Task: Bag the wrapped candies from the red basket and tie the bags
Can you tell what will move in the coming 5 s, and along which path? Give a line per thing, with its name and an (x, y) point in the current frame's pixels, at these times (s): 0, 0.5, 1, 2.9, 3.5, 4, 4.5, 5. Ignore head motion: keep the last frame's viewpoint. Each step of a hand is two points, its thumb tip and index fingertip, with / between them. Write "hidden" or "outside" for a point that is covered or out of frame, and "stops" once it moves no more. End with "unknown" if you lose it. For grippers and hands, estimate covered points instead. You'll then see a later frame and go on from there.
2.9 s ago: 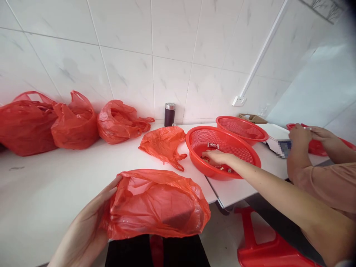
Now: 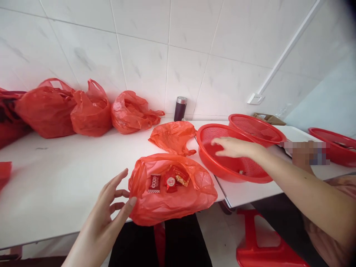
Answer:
small red plastic bag: (171, 190) (170, 192) (170, 192) (160, 172) (132, 204) (136, 184) (151, 188) (142, 178)
single wrapped candy: (242, 172) (228, 160) (214, 148) hidden hidden hidden hidden hidden
left hand: (137, 198)/(128, 172) (137, 197)/(126, 175) (119, 206)/(116, 183) unknown
right hand: (216, 155)/(212, 149) (214, 153)/(213, 151) (211, 144)/(211, 143) (205, 105)/(211, 94) (136, 123)/(138, 113) (146, 153)/(145, 146) (153, 144)/(148, 149) (176, 144)/(180, 152)

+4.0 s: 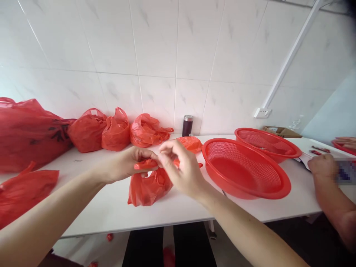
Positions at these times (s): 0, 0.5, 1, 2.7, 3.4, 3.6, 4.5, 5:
small red plastic bag: (149, 185) (160, 192) (153, 185) (161, 176) (161, 174) (158, 174) (111, 178) (71, 175)
left hand: (149, 168)/(156, 174) (155, 160)/(166, 152) (125, 178)/(130, 186) (152, 174)/(152, 167) (151, 174)/(151, 169) (148, 171)/(147, 167) (117, 168)/(109, 172) (43, 159)/(20, 149)
right hand: (158, 160)/(156, 155) (163, 155)/(159, 159) (181, 157)/(186, 164) (168, 171)/(170, 166) (173, 166)/(174, 168) (172, 167)/(173, 168) (172, 167)/(173, 166) (170, 168)/(171, 169)

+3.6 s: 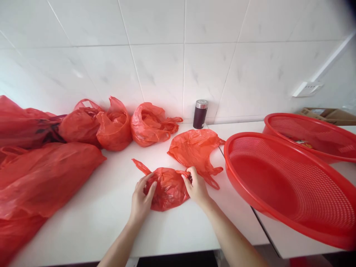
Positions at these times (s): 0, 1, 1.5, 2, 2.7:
small red plastic bag: (168, 189) (100, 221) (44, 220) stops
large filled red plastic bag: (47, 178) (47, 178) (47, 178) (62, 170) (86, 95)
left hand: (155, 182)/(154, 174) (112, 194)/(104, 198) (22, 181)/outside (11, 157)/outside (81, 115)/(79, 107)

